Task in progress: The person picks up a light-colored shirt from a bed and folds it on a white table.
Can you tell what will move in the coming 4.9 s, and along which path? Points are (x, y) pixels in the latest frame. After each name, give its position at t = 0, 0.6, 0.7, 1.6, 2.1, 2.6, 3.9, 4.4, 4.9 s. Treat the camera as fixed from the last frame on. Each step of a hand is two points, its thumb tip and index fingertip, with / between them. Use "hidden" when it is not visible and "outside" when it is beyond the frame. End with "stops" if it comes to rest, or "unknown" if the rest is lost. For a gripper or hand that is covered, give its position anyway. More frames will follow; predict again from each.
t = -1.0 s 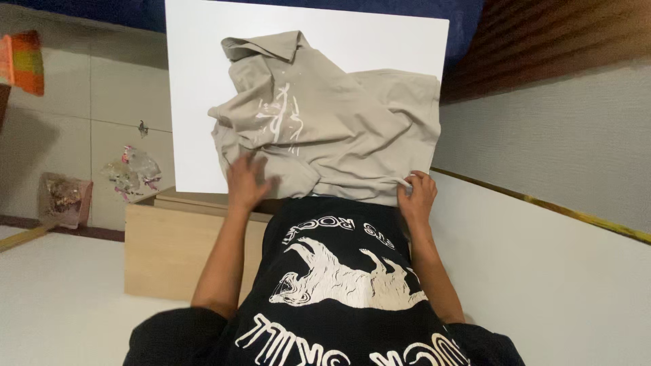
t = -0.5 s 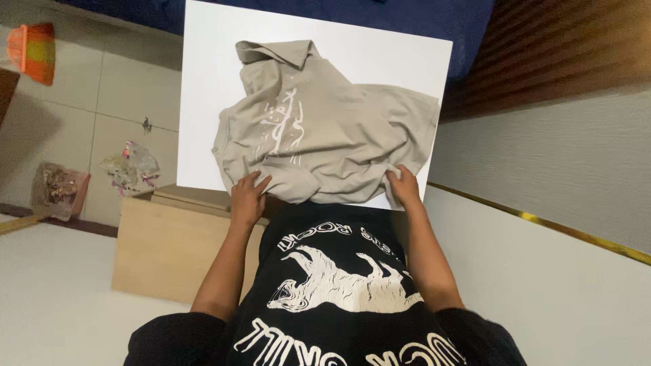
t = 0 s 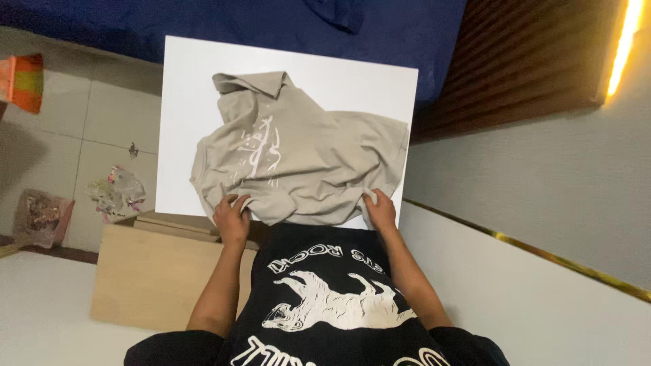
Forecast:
beige T-shirt with white print: (297, 160) (292, 169) (292, 169) (327, 167) (328, 178) (344, 183) (328, 201) (338, 190) (330, 188)
left hand: (246, 212)/(248, 195) (241, 215)/(243, 199) (241, 215)/(243, 199) (266, 200)/(265, 195) (301, 206)/(301, 192) (331, 229)/(326, 186) (317, 182)/(318, 182) (281, 170)/(277, 163) (276, 164)/(273, 162)
right hand: (364, 193)/(370, 191) (355, 200)/(357, 205) (355, 201)/(355, 206) (409, 191)/(405, 193) (397, 196)/(413, 172) (354, 189)/(353, 175) (353, 210)/(347, 194) (407, 172)/(402, 181) (395, 176)/(392, 173)

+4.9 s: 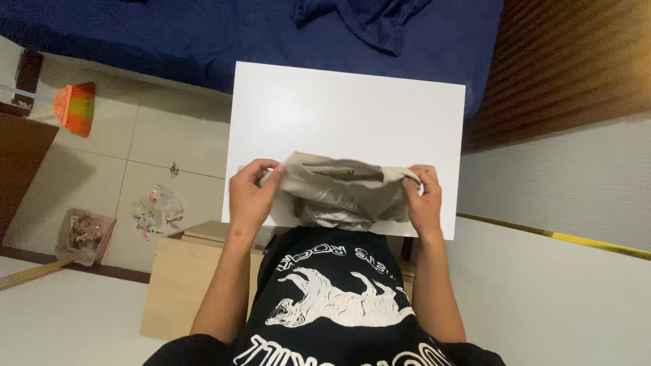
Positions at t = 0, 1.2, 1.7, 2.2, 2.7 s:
beige T-shirt with white print: (338, 192) (346, 195) (328, 221) (350, 179) (357, 190)
left hand: (283, 168)/(281, 166) (326, 193)/(325, 173) (317, 180)/(309, 160) (245, 168)/(244, 159) (166, 205)/(181, 195)
right hand: (404, 180)/(402, 177) (374, 221)/(357, 201) (364, 284)/(362, 286) (492, 197)/(467, 185) (584, 230)/(555, 196)

